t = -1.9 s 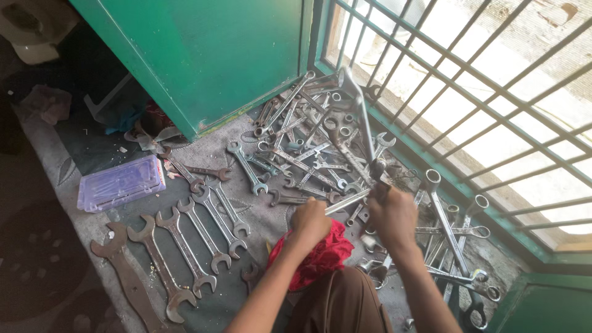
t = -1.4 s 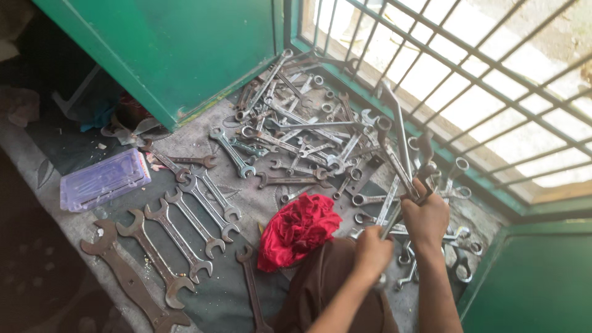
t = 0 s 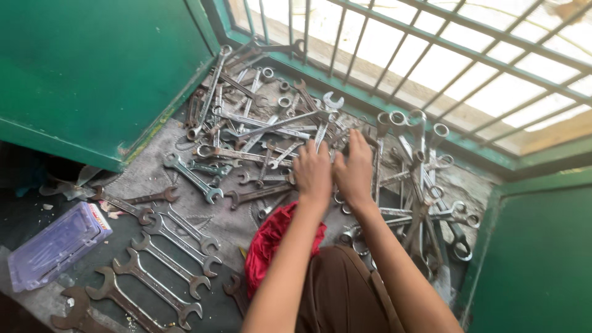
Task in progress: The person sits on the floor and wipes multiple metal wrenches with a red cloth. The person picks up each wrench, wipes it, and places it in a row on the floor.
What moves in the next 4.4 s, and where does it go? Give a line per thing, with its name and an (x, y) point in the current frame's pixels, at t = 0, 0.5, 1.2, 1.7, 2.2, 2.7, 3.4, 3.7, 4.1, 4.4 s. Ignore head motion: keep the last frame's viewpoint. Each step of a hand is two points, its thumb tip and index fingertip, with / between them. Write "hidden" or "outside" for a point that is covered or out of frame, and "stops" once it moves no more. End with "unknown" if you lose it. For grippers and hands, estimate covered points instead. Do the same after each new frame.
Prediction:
long tarnished ring spanner: (245, 156) (245, 156) (245, 156) (245, 156) (245, 156) (205, 172) (282, 140) (343, 154) (397, 190) (405, 202)
long steel ring spanner: (264, 125) (264, 125) (264, 125) (264, 125) (264, 125) (247, 105) (324, 143) (354, 151) (408, 169) (416, 193)
left hand: (325, 157)/(320, 148) (262, 139)/(261, 136) (361, 195)/(357, 185) (361, 197)/(362, 199) (245, 154)/(245, 151) (260, 195)/(244, 189) (286, 166)/(286, 177) (339, 183)/(340, 186) (396, 214)/(391, 213) (408, 234)/(403, 215)
right hand: (339, 154)/(355, 130) (299, 133)/(292, 128) (364, 152)/(361, 154) (357, 157)/(349, 154) (274, 142)/(275, 137) (269, 135)/(276, 132) (322, 161)/(320, 166) (345, 180)/(342, 185) (397, 204)/(397, 196) (405, 213)/(404, 211)

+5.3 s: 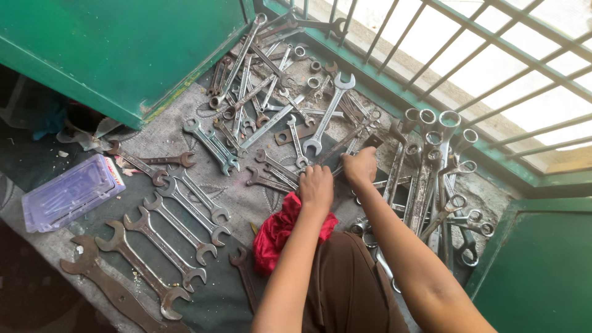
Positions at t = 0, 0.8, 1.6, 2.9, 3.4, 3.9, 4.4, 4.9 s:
small silver ring spanner: (344, 165) (409, 151) (452, 172) hidden hidden hidden hidden hidden
flat bright ring spanner: (270, 124) (270, 124) (270, 124) (270, 124) (285, 121) (302, 122) (379, 143) (432, 194)
left hand: (326, 176)/(325, 173) (358, 193)/(359, 190) (339, 164)/(335, 145) (397, 206)/(399, 199) (264, 150)/(258, 134) (286, 166)/(277, 149) (367, 174)/(375, 176) (380, 192)/(385, 188)
right hand: (344, 153)/(366, 154) (399, 165)/(397, 164) (449, 179)/(461, 166) (419, 196)/(431, 182) (276, 136)/(279, 135) (290, 139)/(284, 141) (369, 168)/(379, 158) (401, 176)/(412, 159)

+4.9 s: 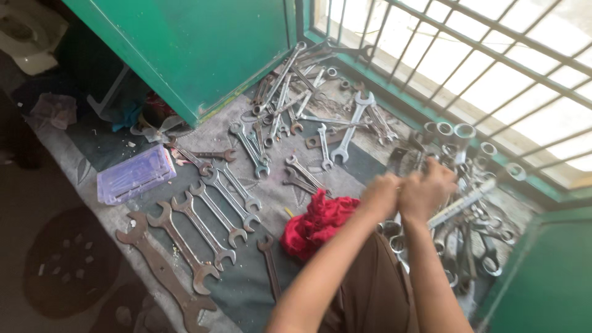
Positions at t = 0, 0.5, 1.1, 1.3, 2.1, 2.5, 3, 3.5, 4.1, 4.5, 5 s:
slender chrome ring spanner: (280, 77) (280, 77) (276, 88) (280, 99) (285, 114) (282, 113) (355, 131) (464, 174) (438, 180) stops
medium steel ring spanner: (310, 94) (310, 94) (299, 115) (301, 114) (298, 123) (295, 116) (367, 132) (466, 174) (432, 182) stops
left hand: (396, 193)/(401, 190) (281, 118)/(278, 116) (260, 118)/(255, 106) (278, 127)/(269, 120) (286, 135)/(282, 138) (291, 128)/(276, 132) (377, 151)/(374, 148) (355, 189)/(352, 183) (266, 174)/(254, 167) (263, 158)/(249, 159) (280, 149)/(272, 140)
right hand: (417, 176)/(427, 162) (292, 122)/(298, 118) (294, 134)/(293, 140) (295, 133)/(295, 139) (291, 135)/(288, 138) (298, 135)/(290, 143) (369, 166)/(360, 165) (440, 211)/(469, 193) (292, 172)/(293, 163) (264, 159)/(265, 149) (300, 146)/(300, 128)

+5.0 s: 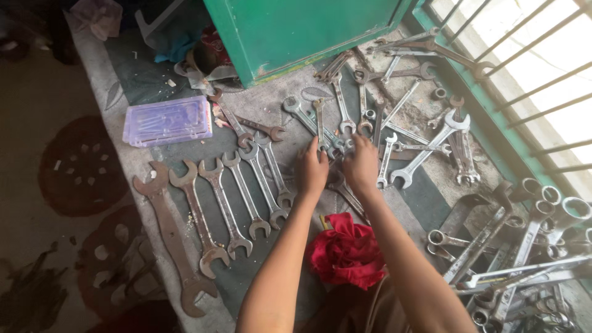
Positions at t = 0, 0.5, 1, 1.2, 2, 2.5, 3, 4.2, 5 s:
red cloth: (346, 252) (346, 252) (346, 252) (346, 252) (346, 252) (346, 252) (346, 252) (306, 259) (316, 259)
thin small silver spanner: (401, 104) (401, 104) (401, 104) (401, 104) (398, 132) (480, 216) (539, 283) hidden hidden
left hand: (322, 152)/(315, 137) (344, 203)/(332, 179) (366, 153)/(369, 136) (370, 132)/(371, 120) (383, 153)/(381, 149) (458, 257)/(463, 240) (448, 316)/(445, 300) (287, 314)/(277, 302) (308, 296)/(290, 273)
right hand: (347, 155)/(353, 132) (348, 197)/(354, 178) (387, 155)/(393, 137) (382, 149)/(387, 128) (382, 148)/(374, 142) (466, 231)/(478, 216) (489, 292)/(518, 277) (317, 265)/(309, 245) (326, 257)/(330, 244)

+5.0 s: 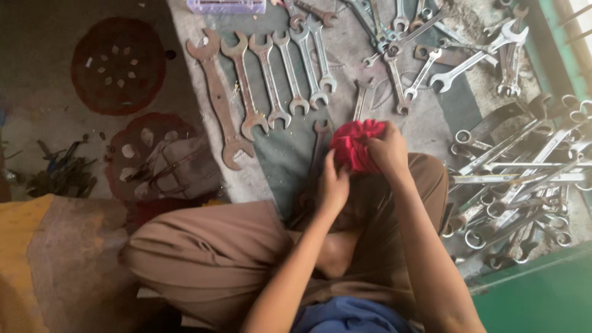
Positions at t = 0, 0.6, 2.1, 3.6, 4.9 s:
red cloth: (357, 146) (319, 149) (323, 147) (330, 147) (314, 158)
dark rusty open-end wrench: (317, 155) (306, 179) (314, 176) (328, 167) (310, 177)
left hand: (347, 166)/(333, 148) (310, 202)/(302, 193) (318, 199)/(322, 182) (329, 196)/(323, 198) (309, 196)/(309, 200)
right hand: (371, 136)/(377, 127) (304, 161)/(319, 135) (313, 156)/(330, 132) (333, 141)/(336, 141) (321, 164)/(321, 149)

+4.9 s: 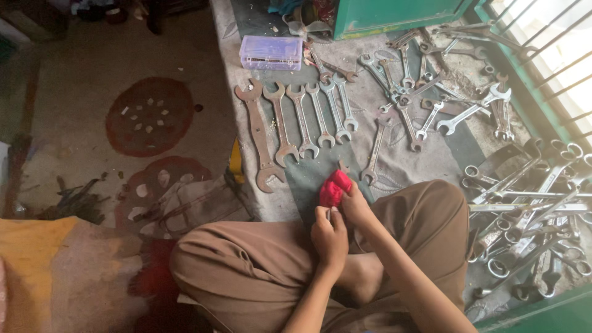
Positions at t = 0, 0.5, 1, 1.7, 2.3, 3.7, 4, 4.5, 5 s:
dark rusty open-end wrench: (334, 199) (336, 203) (337, 196) (339, 193) (333, 182) (345, 186) (346, 185) (344, 185) (341, 181)
left hand: (337, 207)/(336, 213) (335, 211)/(334, 212) (332, 214)/(338, 217) (331, 212)/(334, 215) (318, 201)/(322, 197) (327, 212)/(338, 203) (333, 212)/(335, 196) (330, 206)/(331, 200) (327, 210)/(328, 198)
right hand: (343, 191)/(343, 178) (343, 188)/(347, 185) (344, 175)/(343, 174) (335, 182)/(338, 185) (333, 189)/(326, 190) (341, 168)/(356, 165) (342, 182)/(351, 170) stops

